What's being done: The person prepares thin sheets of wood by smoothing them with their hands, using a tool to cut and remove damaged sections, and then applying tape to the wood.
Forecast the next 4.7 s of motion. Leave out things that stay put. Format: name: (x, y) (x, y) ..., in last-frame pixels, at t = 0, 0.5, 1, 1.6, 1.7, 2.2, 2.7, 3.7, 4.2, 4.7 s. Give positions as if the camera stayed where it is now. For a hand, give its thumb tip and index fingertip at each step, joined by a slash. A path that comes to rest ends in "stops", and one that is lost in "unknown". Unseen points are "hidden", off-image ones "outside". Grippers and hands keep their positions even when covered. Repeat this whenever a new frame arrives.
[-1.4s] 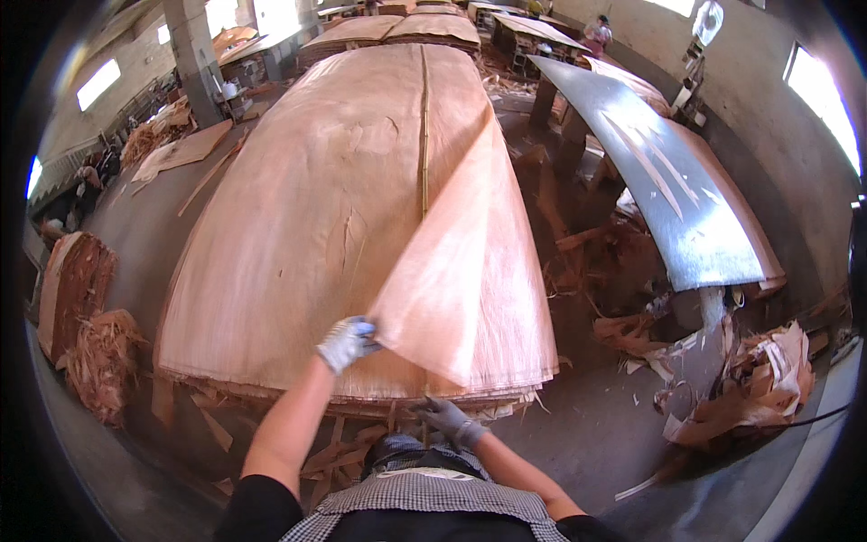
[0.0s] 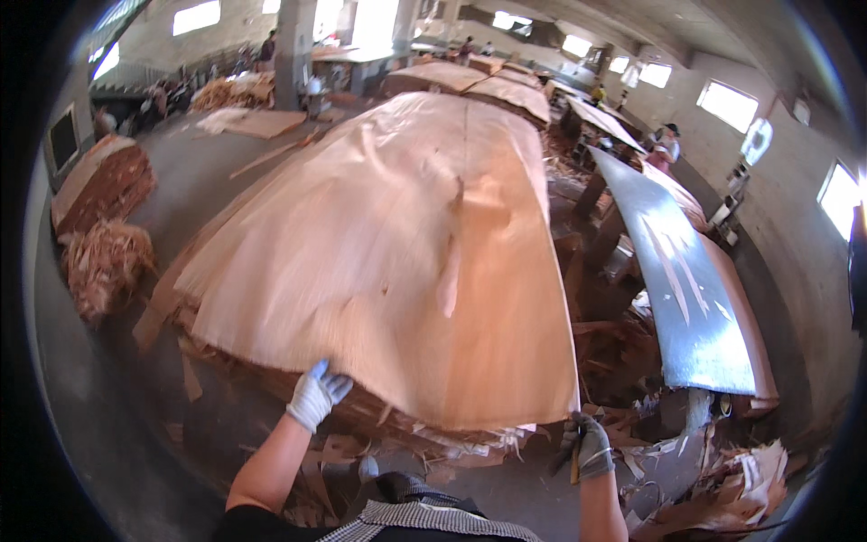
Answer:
large veneer sheet with holes: (406, 237) (526, 270) (636, 305) (696, 318) (702, 317) (696, 317) (697, 317) (691, 318) (692, 311) (683, 303)
dark-handled knife: (564, 454) (649, 507) (730, 456) (771, 423) (774, 418) (775, 396) (771, 393) (764, 409) (763, 395) (766, 396)
left hand: (320, 361)/(331, 364) (465, 432)/(467, 432) (615, 404)/(613, 406) (709, 394)/(707, 397) (718, 392)/(714, 394) (685, 382)/(682, 383) (702, 404)/(699, 404) (697, 408)/(694, 405) (717, 385)/(708, 385) (745, 354)/(733, 357)
right hand: (578, 416)/(575, 420) (659, 479)/(657, 482) (733, 435)/(732, 438) (770, 409)/(770, 410) (774, 403)/(774, 404) (771, 395)/(771, 397) (768, 391)/(769, 392) (763, 399)/(763, 401) (761, 391)/(762, 394) (764, 387)/(762, 391)

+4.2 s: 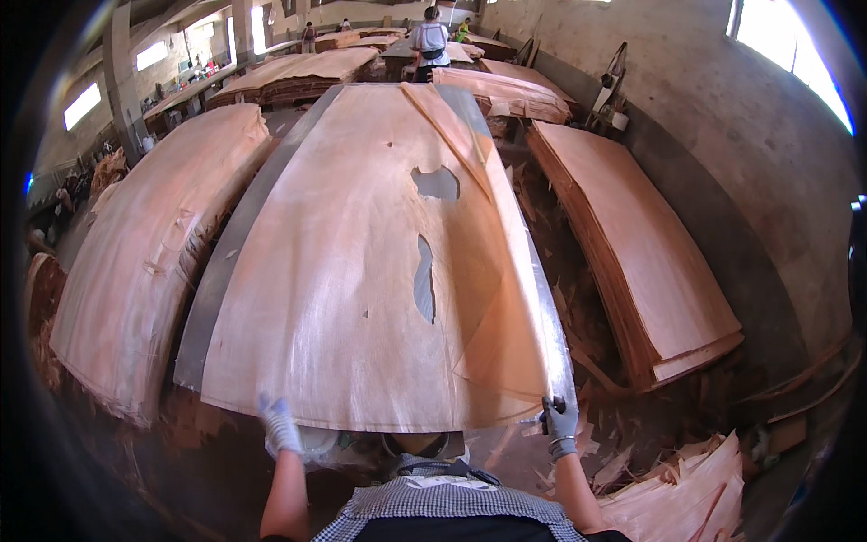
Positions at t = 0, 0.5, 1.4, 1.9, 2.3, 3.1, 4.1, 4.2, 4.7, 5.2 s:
large veneer sheet with holes: (379, 237) (363, 225) (368, 232) (391, 223) (401, 227) (322, 225) stops
long bamboo stick: (499, 217) (445, 204) hidden hidden (542, 244) (407, 247) (219, 246) stops
dark-handled knife: (554, 411) (520, 434) (547, 435) (556, 400) (591, 450) (478, 413) (635, 329) (635, 302) (603, 230) (580, 188)
left hand: (281, 395)/(270, 390) (461, 307)/(449, 313) (396, 351)/(391, 352) (363, 360)/(341, 339) (371, 379)/(350, 357) (470, 365)/(443, 353) (518, 330)/(505, 321) (516, 304)/(506, 295) (550, 206)/(545, 197) (513, 165)/(507, 161)
right hand: (544, 399)/(549, 408) (511, 407)/(510, 414) (535, 418)/(538, 419) (551, 381)/(550, 383) (589, 434)/(586, 437) (474, 410)/(472, 391) (636, 320)/(630, 316) (637, 297)/(631, 293) (641, 335)/(643, 341) (576, 183)/(575, 186)

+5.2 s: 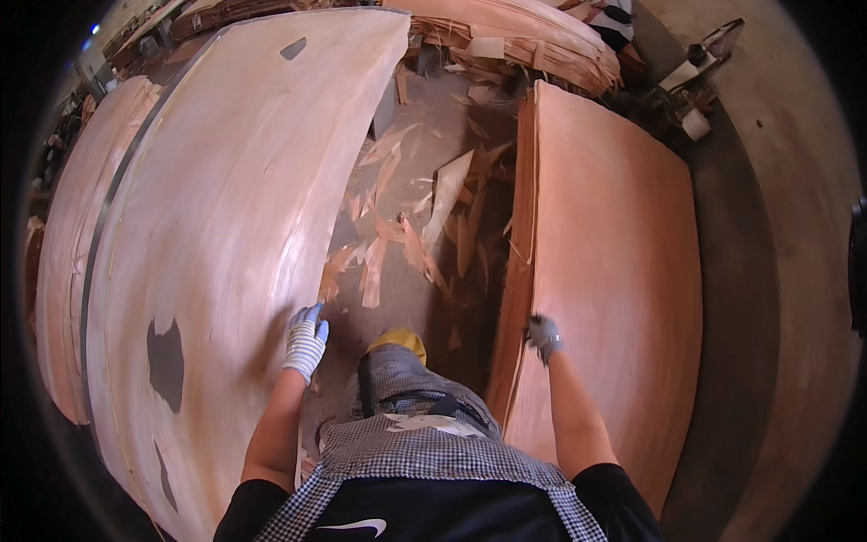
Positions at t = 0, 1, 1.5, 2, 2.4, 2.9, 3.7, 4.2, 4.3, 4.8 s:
dark-handled knife: (530, 333) (478, 170) (430, 147) (433, 44) outside outside (280, 46) (289, 48) (270, 83) (301, 73)
ragged veneer scrap: (447, 196) (447, 196) (425, 162) (411, 58) (345, 17) (317, 19) (286, 93) (292, 105) (289, 106) (285, 96)
left hand: (323, 325)/(318, 306) (331, 96)/(315, 85) (320, 102)/(302, 93) (343, 99)/(329, 89) (382, 35)/(347, 39) (294, 30)/(289, 35) (268, 81)/(261, 83) (255, 103)/(241, 105) (255, 101)/(240, 101) (277, 67)/(264, 69)
right hand: (528, 319)/(524, 321) (474, 167)/(472, 168) (430, 148)/(426, 143) (430, 45)/(421, 39) outside outside (281, 47)/(281, 45) (291, 49)/(287, 52) (274, 78)/(272, 80) (305, 68)/(301, 73)

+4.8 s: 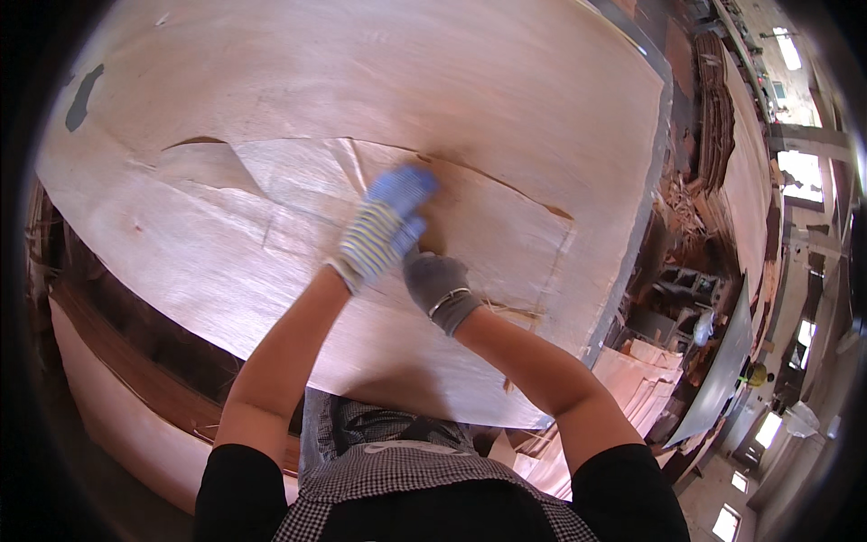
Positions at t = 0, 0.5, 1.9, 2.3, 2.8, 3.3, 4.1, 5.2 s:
dark-handled knife: (410, 252) (552, 278) (555, 310) (581, 232) (480, 399) (497, 254) (472, 120) hidden
ragged veneer scrap: (359, 217) (356, 215) (404, 226) (396, 226) (381, 230) (264, 251) (130, 447) hidden
left hand: (400, 209)/(405, 175) (436, 228)/(438, 200) (441, 203)/(453, 169) (427, 207)/(429, 178) (441, 195)/(430, 150) (176, 218)/(177, 188) unknown
right hand: (416, 263)/(413, 250) (553, 276)/(553, 271) (556, 308)/(561, 303) (557, 251)/(566, 245) (500, 374)/(497, 366) (499, 271)/(503, 264) (416, 128)/(424, 95) unknown

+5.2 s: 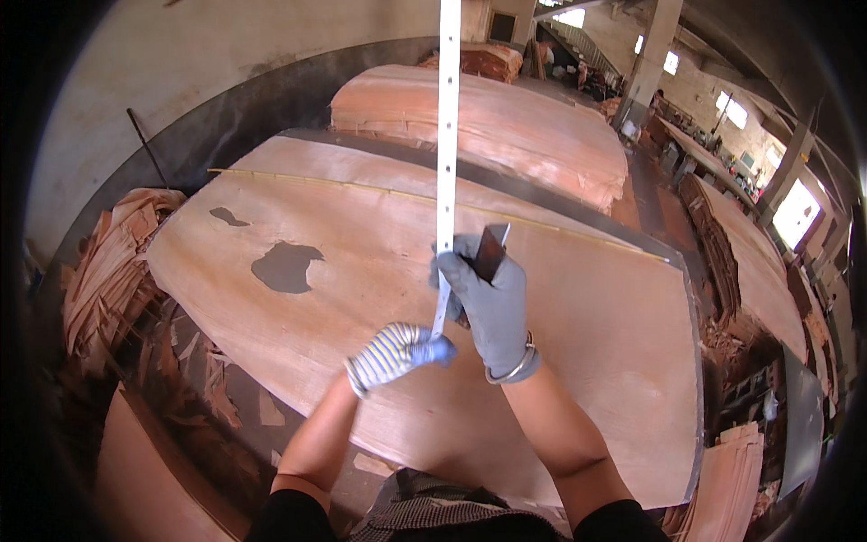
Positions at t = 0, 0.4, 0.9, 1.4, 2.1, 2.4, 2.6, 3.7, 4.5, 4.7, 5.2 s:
dark-handled knife: (486, 260) (523, 327) (621, 420) (679, 413) (669, 414) (673, 415) (672, 422) (636, 406) (587, 397) (631, 375) (641, 372)
white perforated tape strip: (446, 203) (480, 241) (608, 415) (636, 412) (662, 407) (665, 406) (659, 406) (621, 405) (583, 384) (621, 376) (632, 374)
left hand: (435, 332)/(444, 333) (480, 272)/(475, 276) (541, 388)/(541, 385) (636, 401)/(639, 394) (657, 416)/(660, 403) (654, 411)/(661, 399) (655, 416)/(662, 409) (598, 413)/(600, 402) (580, 399)/(584, 388) (585, 392)/(586, 381) (613, 383)/(616, 375)
right hand: (446, 257)/(441, 257) (505, 327)/(505, 331) (609, 423)/(607, 427) (671, 410)/(668, 414) (665, 418)/(663, 422) (665, 418)/(663, 422) (663, 425)/(661, 429) (627, 409)/(625, 412) (583, 399)/(581, 402) (618, 379)/(617, 382) (634, 376)/(632, 379)

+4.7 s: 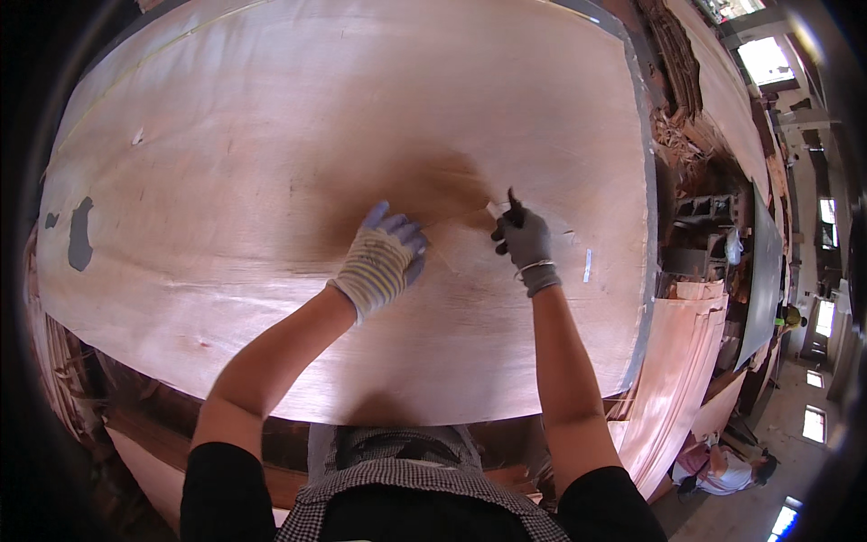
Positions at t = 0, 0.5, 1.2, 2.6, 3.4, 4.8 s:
dark-handled knife: (515, 210) (538, 199) (538, 354) (84, 435) hidden hidden
white perforated tape strip: (494, 210) (520, 201) (532, 281) hidden hidden hidden
left hand: (416, 257)/(419, 232) (480, 223)/(487, 205) (322, 327)/(299, 299) (178, 460)/(181, 455) (92, 419)/(95, 417) unknown
right hand: (488, 217)/(488, 222) (524, 207)/(523, 210) (520, 357)/(525, 364) (74, 426)/(82, 426) unknown

